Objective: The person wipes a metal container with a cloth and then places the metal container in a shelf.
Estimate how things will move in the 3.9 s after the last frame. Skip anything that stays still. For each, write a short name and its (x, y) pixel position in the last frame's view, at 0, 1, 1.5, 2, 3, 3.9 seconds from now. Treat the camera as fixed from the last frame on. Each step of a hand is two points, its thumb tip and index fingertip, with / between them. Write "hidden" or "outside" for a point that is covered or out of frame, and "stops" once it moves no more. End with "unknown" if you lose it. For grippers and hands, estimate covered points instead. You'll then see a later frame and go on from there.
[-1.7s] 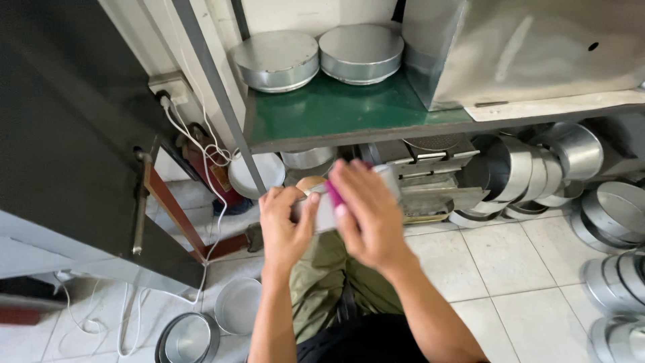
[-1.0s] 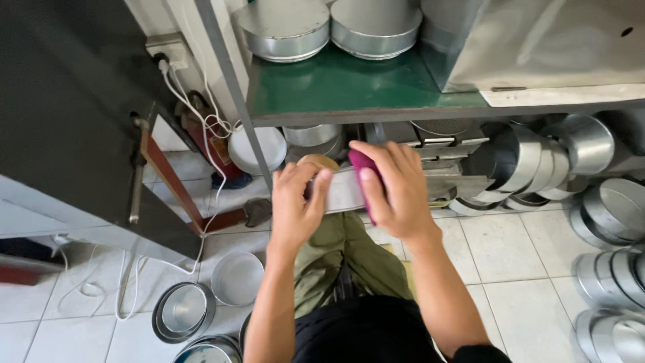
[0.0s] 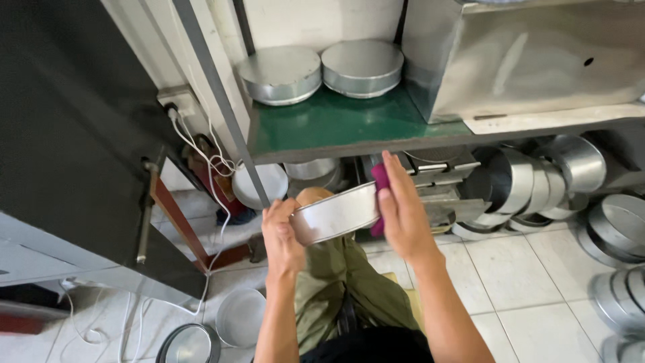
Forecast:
round metal cake pan: (336, 214) (342, 215) (331, 210) (335, 219) (328, 223) (327, 227)
magenta cloth: (380, 197) (356, 196) (372, 194) (376, 205) (367, 202) (362, 221)
left hand: (276, 225)/(306, 223) (292, 224)/(322, 223) (269, 224)/(305, 218) (288, 225)/(306, 230) (296, 217)/(293, 236) (296, 238)/(297, 219)
right hand: (384, 193)/(383, 158) (331, 218)/(317, 189) (379, 184)/(369, 155) (387, 192)/(370, 167) (375, 199)/(364, 170) (360, 202)/(348, 201)

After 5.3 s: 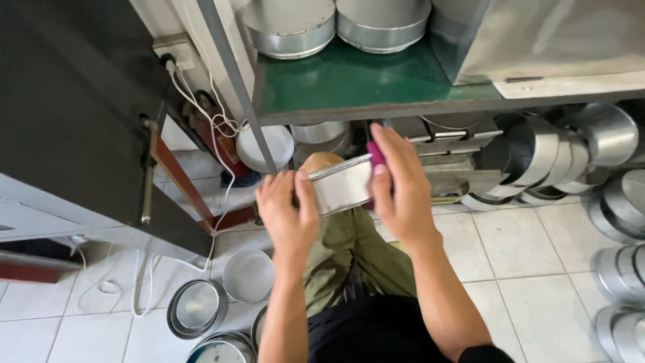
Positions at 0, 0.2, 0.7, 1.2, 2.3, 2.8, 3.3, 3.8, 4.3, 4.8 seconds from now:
round metal cake pan: (336, 188) (350, 181) (340, 191) (344, 181) (346, 191) (340, 192) (340, 181) (338, 181) (348, 181) (339, 186)
magenta cloth: (376, 163) (355, 181) (400, 170) (392, 168) (359, 178) (397, 176) (359, 178) (345, 168) (401, 169) (363, 168)
left hand: (304, 175)/(310, 196) (329, 170)/(329, 190) (294, 182)/(291, 204) (308, 168)/(311, 189) (312, 179)/(309, 189) (298, 184)/(299, 197) (310, 165)/(315, 181) (334, 177)/(332, 176) (310, 176)/(311, 184) (317, 174)/(322, 183)
right hand: (383, 166)/(373, 129) (339, 187)/(333, 151) (402, 166)/(394, 131) (396, 152)/(379, 124) (355, 180)/(348, 143) (384, 168)/(368, 162) (359, 167)/(337, 139) (349, 179)/(335, 139) (410, 149)/(395, 121) (362, 173)/(349, 144)

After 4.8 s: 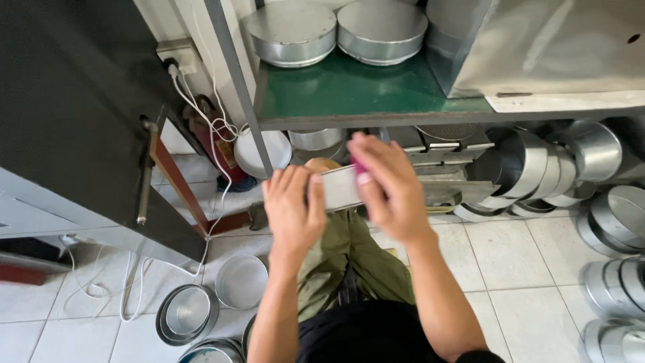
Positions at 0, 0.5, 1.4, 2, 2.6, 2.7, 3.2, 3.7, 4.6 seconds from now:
round metal cake pan: (338, 189) (337, 193) (326, 184) (339, 191) (325, 195) (332, 192) (340, 185) stops
magenta cloth: (361, 171) (375, 172) (369, 177) (359, 177) (378, 181) (364, 181) (387, 170) (378, 181) (392, 173)
left hand: (316, 177)/(321, 185) (314, 185)/(316, 195) (287, 178)/(293, 186) (322, 184)/(318, 196) (277, 186)/(282, 174) (315, 184)/(319, 176) (316, 178)/(313, 183) (306, 182)/(312, 190) (299, 180)/(300, 193)
right hand: (360, 176)/(349, 148) (351, 189)/(338, 154) (373, 166)/(362, 130) (350, 193)/(337, 161) (377, 162)/(359, 153) (361, 168)/(345, 152) (392, 156)/(382, 124) (385, 167)/(369, 137) (397, 158)/(388, 130)

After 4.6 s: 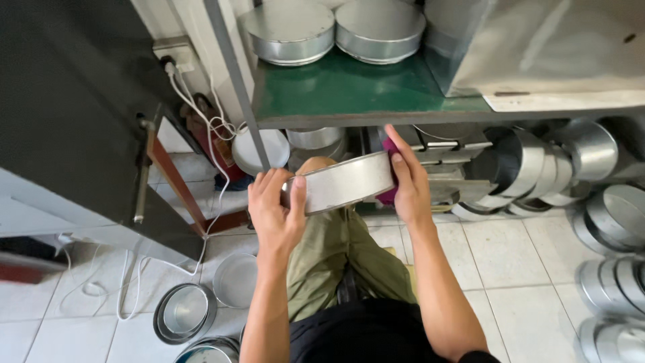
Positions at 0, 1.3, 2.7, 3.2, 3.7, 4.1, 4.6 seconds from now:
round metal cake pan: (340, 185) (328, 189) (337, 179) (333, 182) (336, 176) (338, 178) (329, 171)
magenta cloth: (391, 171) (390, 175) (371, 167) (364, 172) (389, 163) (352, 168) (363, 155)
left hand: (299, 178)/(299, 191) (278, 181)/(276, 195) (302, 171)/(303, 176) (311, 170)/(310, 177) (284, 169)/(290, 180) (306, 168)/(303, 176) (279, 162)/(285, 172)
right hand: (396, 157)/(388, 128) (398, 148)/(375, 146) (375, 161)/(358, 136) (333, 179)/(317, 147) (392, 144)/(377, 122) (332, 177)/(316, 149) (369, 151)/(348, 124)

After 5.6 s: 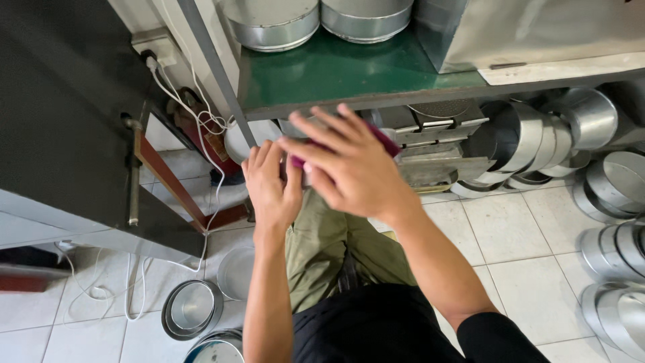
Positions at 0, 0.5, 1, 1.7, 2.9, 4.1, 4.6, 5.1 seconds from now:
round metal cake pan: (324, 164) (307, 175) (327, 176) (344, 163) (326, 167) (318, 182) (335, 171) (338, 169)
magenta cloth: (348, 148) (373, 158) (369, 155) (339, 168) (389, 145) (356, 157) (394, 145) (342, 154)
left hand: (293, 155)/(293, 165) (237, 174)/(247, 187) (283, 161)/(290, 180) (300, 158)/(312, 175) (258, 165)/(262, 189) (275, 177)/(284, 165) (283, 162)/(287, 186) (317, 154)/(316, 174)
right hand: (302, 164)/(276, 143) (377, 133)/(356, 129) (359, 146)/(357, 144) (316, 172)/(303, 142) (392, 121)/(371, 99) (332, 152)/(336, 141) (396, 120)/(375, 98) (330, 159)/(318, 127)

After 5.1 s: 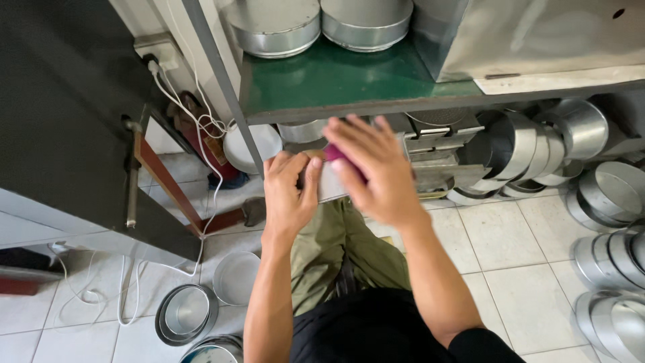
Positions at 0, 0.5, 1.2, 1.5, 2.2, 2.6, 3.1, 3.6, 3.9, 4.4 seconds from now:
round metal cake pan: (341, 173) (330, 178) (330, 171) (333, 179) (323, 204) (331, 220) (335, 223) stops
magenta cloth: (345, 158) (375, 156) (386, 146) (357, 164) (400, 204) (385, 199) (323, 199) (297, 201) (304, 253) (342, 187)
left hand: (320, 159)/(318, 178) (295, 170)/(289, 187) (282, 165)/(280, 189) (318, 168)/(307, 187) (251, 201)/(244, 184) (279, 228)/(272, 192) (287, 231)/(283, 196) (275, 212)/(283, 192) (277, 215)/(284, 196) (281, 214)/(287, 191)
right hand: (333, 164)/(321, 132) (378, 143)/(365, 111) (388, 123)/(370, 104) (332, 167)/(321, 133) (408, 190)/(388, 183) (390, 191)/(392, 175) (328, 211)/(318, 197) (297, 216)/(290, 204) (315, 270)/(304, 265) (348, 198)/(338, 190)

